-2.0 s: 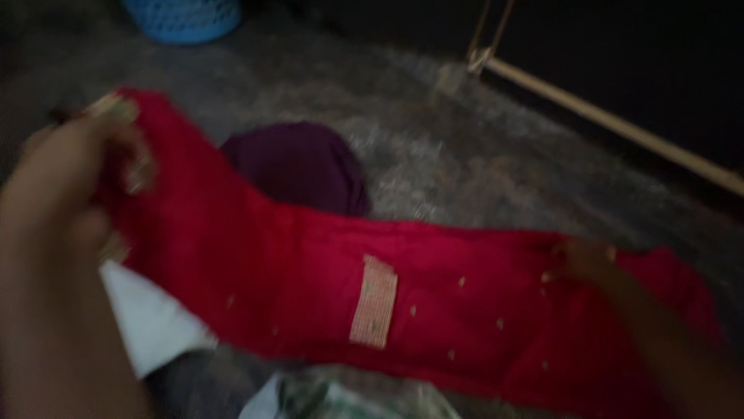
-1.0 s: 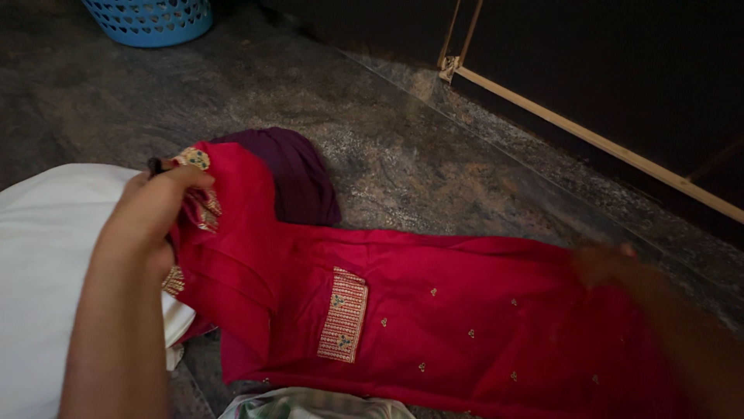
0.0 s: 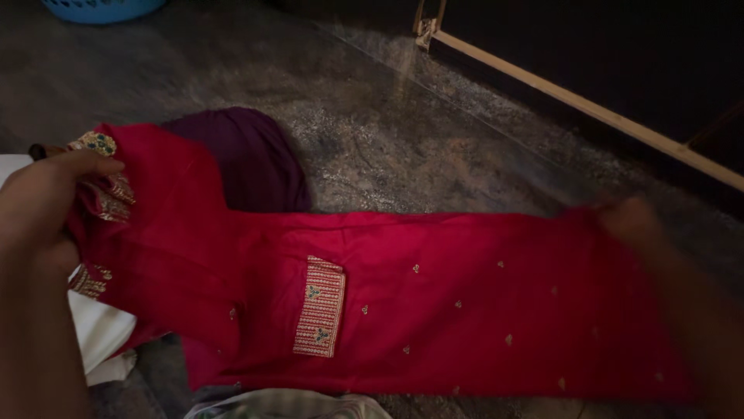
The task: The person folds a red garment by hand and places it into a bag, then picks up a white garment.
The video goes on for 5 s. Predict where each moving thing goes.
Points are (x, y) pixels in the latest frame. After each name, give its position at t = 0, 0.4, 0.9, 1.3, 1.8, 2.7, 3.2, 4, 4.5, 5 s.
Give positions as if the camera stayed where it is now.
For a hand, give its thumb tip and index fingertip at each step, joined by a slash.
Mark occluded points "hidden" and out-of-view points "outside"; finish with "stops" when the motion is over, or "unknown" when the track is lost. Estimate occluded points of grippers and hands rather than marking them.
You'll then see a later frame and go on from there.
red embroidered garment: (372, 303) (367, 300) (363, 301) (386, 309) (389, 306) (408, 303) (400, 304) stops
left hand: (110, 159)/(112, 154) (94, 164)/(99, 166) (152, 199)/(156, 200) (255, 215)/(257, 212) (241, 199)/(233, 197) (241, 188)/(232, 189) (245, 185)/(233, 188) (255, 186)/(248, 185) (279, 202)/(280, 196) (273, 203)/(274, 197)
right hand: (599, 207)/(605, 210) (586, 246)/(619, 237) (572, 262)/(609, 245) (561, 263)/(597, 246) (557, 258)/(592, 242) (690, 299)/(701, 307) (540, 225)/(540, 213) (449, 244)/(454, 234) (462, 237)/(470, 246) (473, 236)/(475, 224)

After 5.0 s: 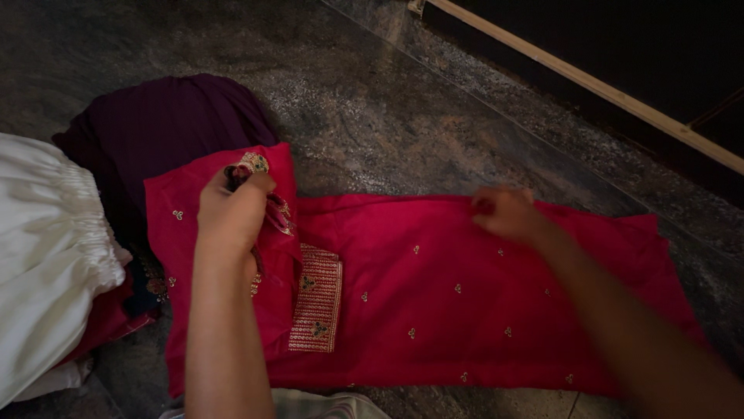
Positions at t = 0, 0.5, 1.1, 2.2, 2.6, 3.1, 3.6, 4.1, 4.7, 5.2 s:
red embroidered garment: (395, 289) (397, 289) (403, 289) (405, 292) stops
left hand: (266, 182)/(267, 175) (263, 181)/(262, 174) (262, 178)/(260, 171) (258, 175)/(257, 170) (259, 176)/(257, 171) (259, 175)/(257, 170) (254, 173)/(250, 162) (254, 173)/(252, 163) (251, 172)/(254, 168) (249, 176)/(248, 169)
right hand: (471, 220)/(473, 208) (589, 217)/(599, 209) (681, 270)/(701, 289) (653, 235)/(662, 233) (618, 235)/(646, 218) (632, 258)/(667, 246) (674, 267)/(689, 243) (657, 233)/(710, 222) (588, 234)/(625, 222) (555, 241)/(601, 222)

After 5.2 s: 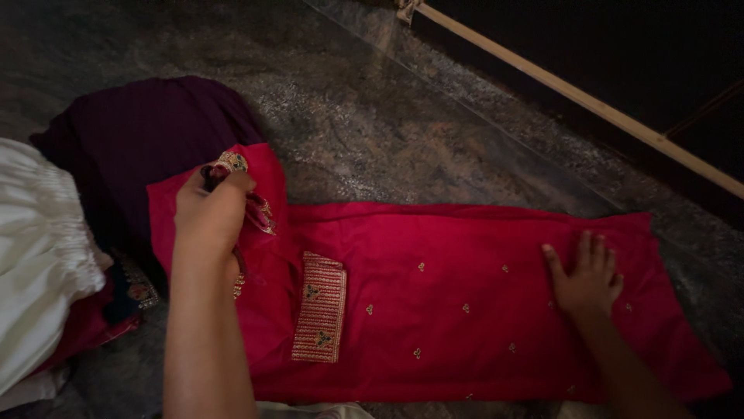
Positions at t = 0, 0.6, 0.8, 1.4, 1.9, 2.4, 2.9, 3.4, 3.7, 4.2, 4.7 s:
left hand: (247, 181)/(245, 173) (244, 179)/(243, 168) (250, 180)/(245, 167) (248, 179)/(251, 171) (246, 179)/(242, 166) (245, 178)/(241, 166) (244, 174)/(231, 163) (243, 175)/(225, 165) (244, 174)/(229, 164) (249, 175)/(235, 164) (230, 179)/(215, 167)
right hand: (544, 249)/(586, 231) (606, 241)/(617, 221) (600, 258)/(597, 208) (577, 234)/(598, 216) (604, 277)/(637, 262) (653, 254)/(701, 252) (634, 249)/(654, 271) (670, 237)/(680, 237) (679, 267)/(705, 271) (620, 274)/(648, 259) (430, 277)/(464, 247)

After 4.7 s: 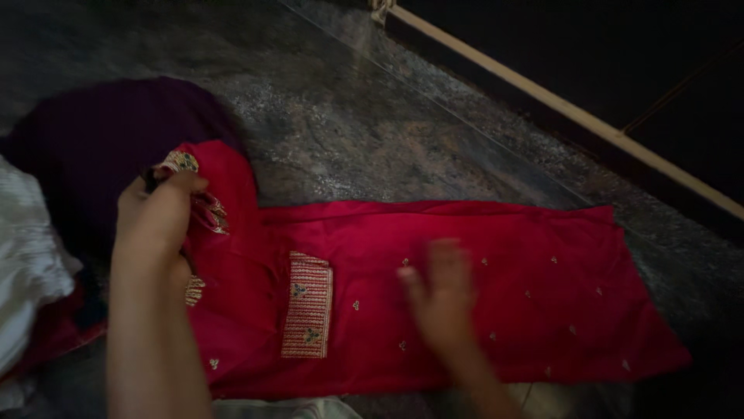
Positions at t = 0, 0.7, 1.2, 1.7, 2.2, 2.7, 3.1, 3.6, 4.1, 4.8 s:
red embroidered garment: (378, 297) (225, 307) (236, 320) (253, 319) (252, 320) (186, 348) (254, 390) (388, 310) (405, 301) (414, 305)
left hand: (203, 181)/(189, 169) outside outside outside outside outside (50, 192)/(74, 206) (322, 251)/(330, 255) (366, 295)/(367, 283) (248, 304)/(245, 260)
right hand: (405, 273)/(437, 243) (216, 322)/(252, 267) (215, 331)/(250, 274) (205, 331)/(212, 279) (111, 336)/(173, 269) (110, 375)/(159, 300) (145, 366)/(172, 309) (174, 390)/(199, 343) (201, 398)/(224, 360) (294, 320)/(327, 267)

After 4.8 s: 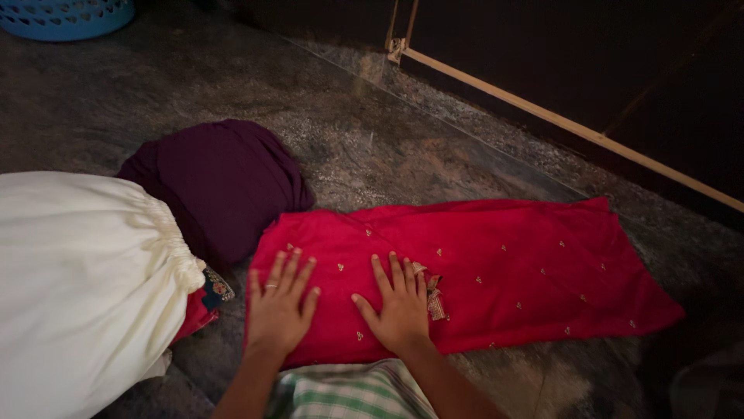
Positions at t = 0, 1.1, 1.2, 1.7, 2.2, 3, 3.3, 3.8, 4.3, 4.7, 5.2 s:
left hand: (316, 287)/(311, 252) (278, 213)/(260, 206) (278, 213)/(262, 196) (333, 276)/(326, 242) (312, 264)/(305, 233) (315, 262)/(304, 234) stops
right hand: (354, 297)/(375, 254) (357, 292)/(377, 252) (357, 292)/(378, 252) (364, 287)/(378, 252) (366, 287)/(377, 255) (346, 281)/(356, 244) (363, 283)/(377, 245) (369, 279)/(379, 244) (428, 261)/(442, 238) (366, 290)/(368, 256) (430, 271)/(439, 247)

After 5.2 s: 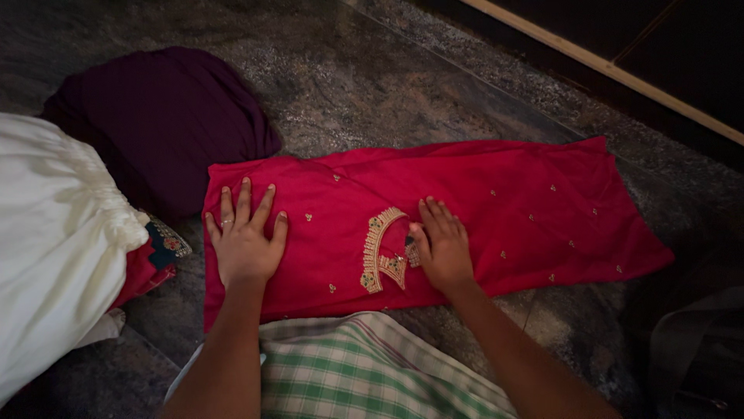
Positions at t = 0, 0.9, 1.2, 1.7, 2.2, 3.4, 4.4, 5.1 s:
red embroidered garment: (421, 226) (421, 226) (421, 226) (421, 226) (421, 226) (421, 226) (429, 231) (402, 231)
folded purple garment: (165, 126) (165, 126) (165, 126) (168, 108) (152, 101) (113, 114) stops
left hand: (284, 217)/(272, 187) (248, 213)/(223, 183) (229, 200)/(195, 175) (216, 170)/(192, 139) (177, 153)/(151, 125) (298, 235)/(286, 202) (267, 224)/(217, 219) (177, 203)/(171, 200)
right hand: (414, 227)/(424, 201) (423, 226)/(441, 198) (409, 234)/(431, 198) (415, 228)/(435, 196) (415, 230)/(435, 198) (384, 228)/(404, 190) (354, 255)/(361, 217) (306, 265)/(332, 213)

